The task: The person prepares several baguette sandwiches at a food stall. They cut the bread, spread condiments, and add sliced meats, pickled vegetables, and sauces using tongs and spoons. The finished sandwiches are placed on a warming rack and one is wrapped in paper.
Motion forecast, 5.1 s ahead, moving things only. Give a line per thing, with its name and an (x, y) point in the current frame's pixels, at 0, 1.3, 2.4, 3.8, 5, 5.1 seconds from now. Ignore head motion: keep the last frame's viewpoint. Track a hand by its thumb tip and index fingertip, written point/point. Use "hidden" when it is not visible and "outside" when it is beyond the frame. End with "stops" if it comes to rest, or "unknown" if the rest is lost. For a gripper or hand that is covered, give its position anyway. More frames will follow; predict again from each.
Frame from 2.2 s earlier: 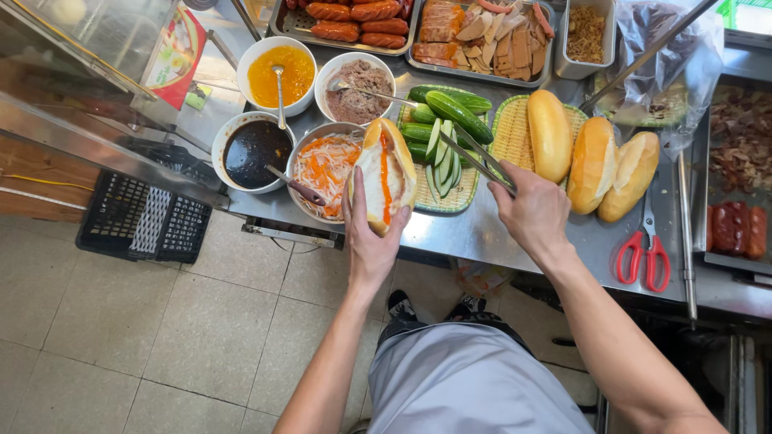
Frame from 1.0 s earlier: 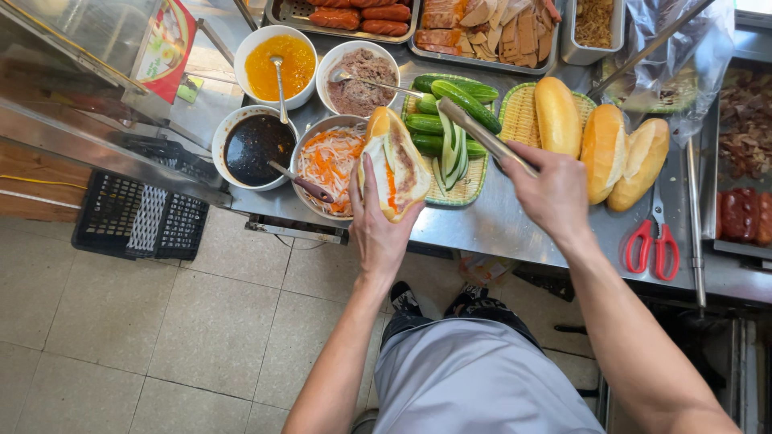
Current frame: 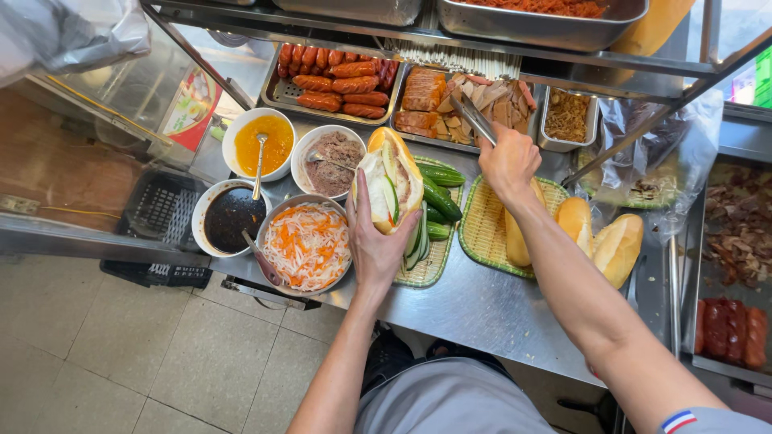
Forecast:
filled baguette sandwich: (391, 178) (400, 155) (401, 152) (413, 159) (359, 156) (350, 155)
metal tongs: (475, 118) (520, 133) (500, 111) (519, 141) (455, 133) (441, 126)
left hand: (417, 214)/(355, 167) (423, 197)/(365, 140) (424, 195)/(367, 134) (434, 199)/(383, 139) (384, 196)/(322, 145) (378, 196)/(312, 145)
right hand: (485, 137)/(491, 122) (523, 157)/(539, 138) (506, 132)/(517, 113) (529, 161)/(543, 143) (468, 161)/(477, 138) (457, 147)/(461, 126)

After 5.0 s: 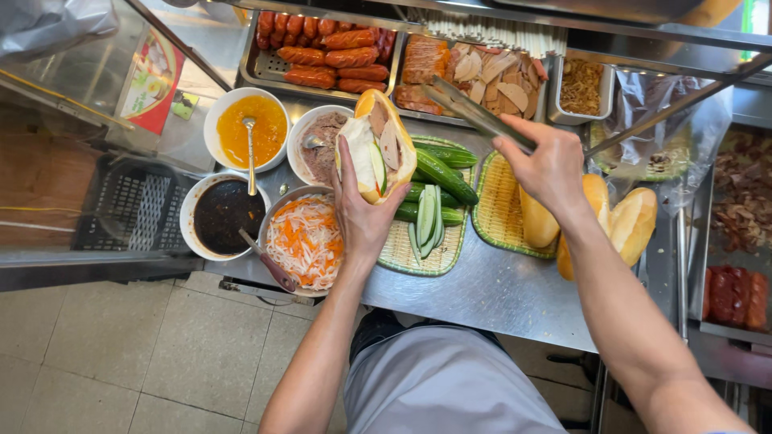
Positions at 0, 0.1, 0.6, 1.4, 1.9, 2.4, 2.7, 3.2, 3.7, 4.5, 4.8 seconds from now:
filled baguette sandwich: (378, 146) (369, 145) (374, 137) (363, 122) (470, 125) (692, 240) outside outside outside (619, 279) (497, 287)
metal tongs: (480, 115) (461, 105) (472, 101) (489, 101) (522, 211) outside outside outside outside (705, 317) (623, 348)
left hand: (406, 188)/(336, 136) (400, 188)/(326, 136) (403, 177)/(335, 125) (400, 165)/(324, 115) (495, 180)/(432, 113) (683, 296)/(653, 209) outside/(751, 258) outside (767, 299)/(751, 229) (637, 333)/(572, 264) (526, 343)/(454, 276)
right hand: (496, 145)/(504, 118) (479, 128)/(483, 104) (497, 120)/(501, 102) (500, 117)/(511, 106) (540, 246)/(556, 223) outside outside outside outside (738, 361)/(745, 321) (659, 405)/(671, 356)

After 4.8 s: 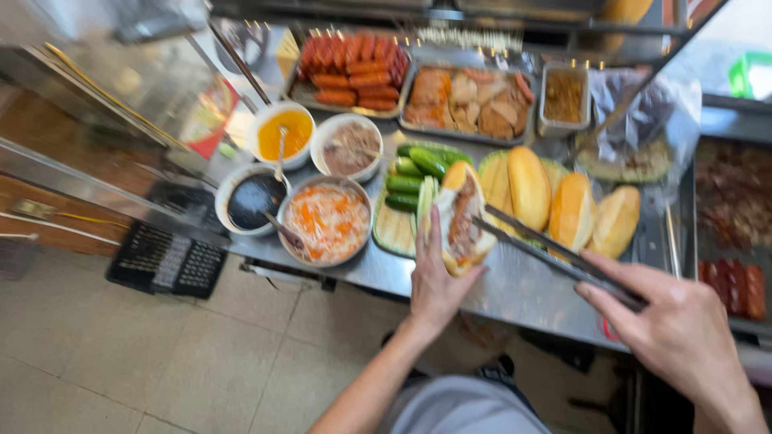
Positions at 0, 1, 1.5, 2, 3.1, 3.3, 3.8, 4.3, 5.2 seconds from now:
filled baguette sandwich: (463, 218) (415, 180) (371, 114) (375, 97) (375, 96) (386, 109) (396, 133) (395, 165) (239, 246)
metal tongs: (557, 256) (505, 171) hidden hidden outside (458, 99) (469, 177) (462, 202) (364, 204)
left hand: (489, 271)/(430, 205) (450, 226)/(374, 167) (406, 166)/(328, 105) (404, 146)/(336, 84) (397, 138)/(340, 82) (409, 157)/(350, 95) (419, 181)/(362, 123) (423, 213)/(356, 156) (239, 279)/(201, 257)
right hand: (585, 295)/(593, 258) (538, 201)/(537, 166) unknown

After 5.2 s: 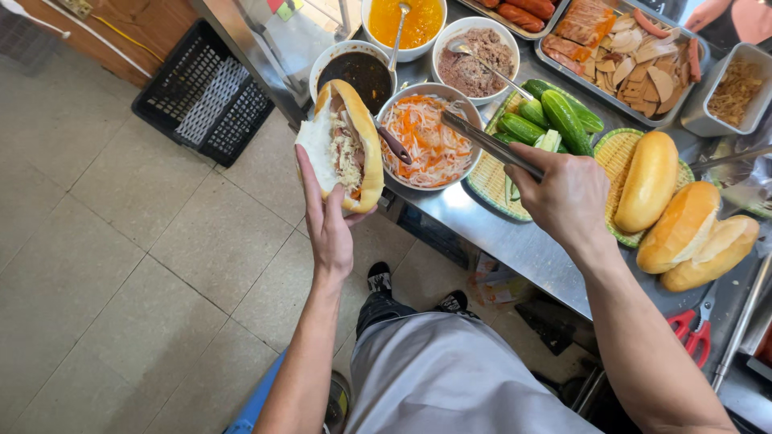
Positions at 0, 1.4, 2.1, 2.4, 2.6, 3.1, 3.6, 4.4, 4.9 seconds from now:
filled baguette sandwich: (344, 147) (376, 84) (373, 83) (376, 82) (389, 92) (380, 93) (344, 110) (301, 129) (310, 113)
metal tongs: (492, 146) (508, 118) (441, 137) (439, 130) (447, 96) (497, 124) (512, 192) stops
sauce ladle with brown handle: (388, 139) (388, 139) hidden hidden hidden hidden hidden (369, 60) (407, 58)
left hand: (337, 186)/(297, 145) (379, 134)/(345, 76) (380, 127)/(343, 83) (383, 137)/(345, 81) (394, 154)/(357, 97) (382, 157)/(339, 105) (345, 166)/(301, 116) (299, 178)/(264, 135) (307, 151)/(278, 114)
right hand: (508, 170)/(514, 146) (531, 158)/(545, 127) (454, 161)/(466, 125) (456, 163)/(465, 129) (452, 123)/(464, 89) (509, 178)/(537, 141) (516, 221)/(536, 203) (406, 78)/(407, 64) (475, 63)/(472, 60)

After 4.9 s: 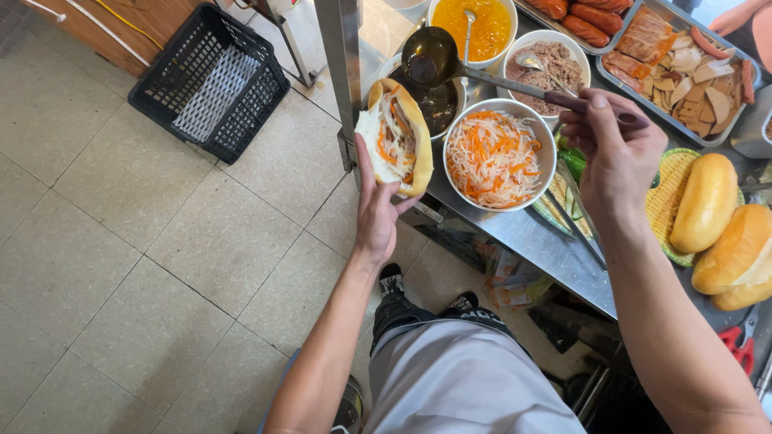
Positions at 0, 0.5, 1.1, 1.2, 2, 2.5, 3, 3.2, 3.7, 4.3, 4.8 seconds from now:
filled baguette sandwich: (396, 137) (422, 117) (420, 112) (416, 117) (626, 186) outside outside outside outside outside outside
sauce ladle with brown handle: (513, 86) (543, 122) (568, 103) (554, 83) (468, 142) stops
left hand: (392, 179)/(356, 136) (416, 160)/(372, 99) (413, 168)/(372, 110) (410, 174)/(367, 115) (578, 243)/(576, 161) outside outside outside outside outside outside
right hand: (597, 98)/(587, 93) (651, 160)/(637, 151) (682, 172)/(676, 157) (642, 140)/(630, 129) (603, 236)/(598, 202) outside outside outside outside outside outside

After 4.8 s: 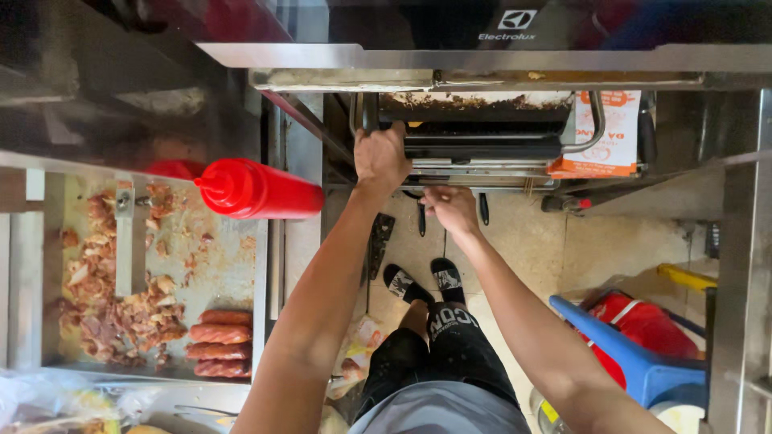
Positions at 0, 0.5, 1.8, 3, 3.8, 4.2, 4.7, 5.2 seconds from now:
sandwich press lid: (476, 118) (423, 182) (423, 182) hidden hidden hidden hidden hidden
left hand: (404, 161)/(401, 141) (287, 397)/(279, 385) outside outside outside outside outside outside
right hand: (427, 192)/(424, 191) (339, 324)/(332, 324) outside outside outside outside outside outside

